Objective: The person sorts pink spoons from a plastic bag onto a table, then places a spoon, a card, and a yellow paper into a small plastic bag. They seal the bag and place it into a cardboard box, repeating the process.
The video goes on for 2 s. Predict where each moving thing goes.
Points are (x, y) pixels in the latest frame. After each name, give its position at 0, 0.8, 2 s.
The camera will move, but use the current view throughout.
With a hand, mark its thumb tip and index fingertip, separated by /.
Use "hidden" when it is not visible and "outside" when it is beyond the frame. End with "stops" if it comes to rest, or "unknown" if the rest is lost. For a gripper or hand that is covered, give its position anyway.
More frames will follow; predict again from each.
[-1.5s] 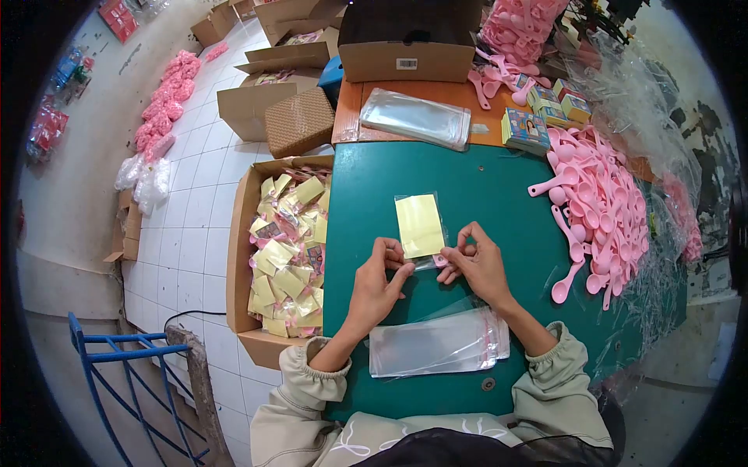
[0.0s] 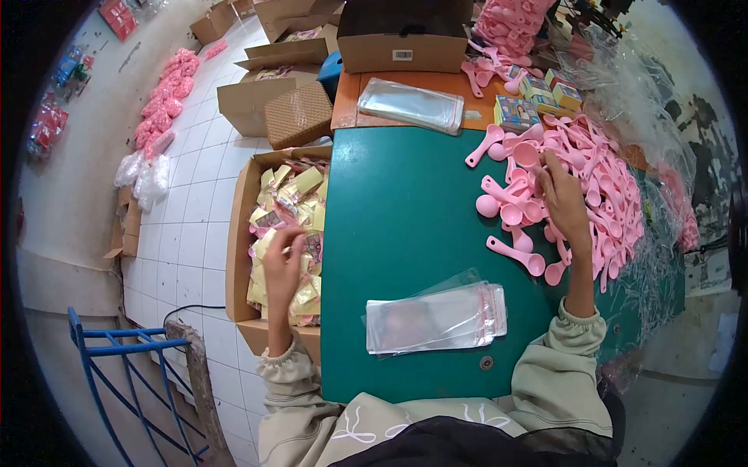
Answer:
small clear plastic bag: (425, 308) (434, 260) (418, 211)
pink plastic spoon: hidden (492, 223) (398, 239)
left hand: (304, 238)/(304, 232) (438, 253)/(431, 237) (402, 197)/(426, 204)
right hand: (538, 174)/(535, 171) (511, 196)/(518, 178) (524, 95)/(533, 101)

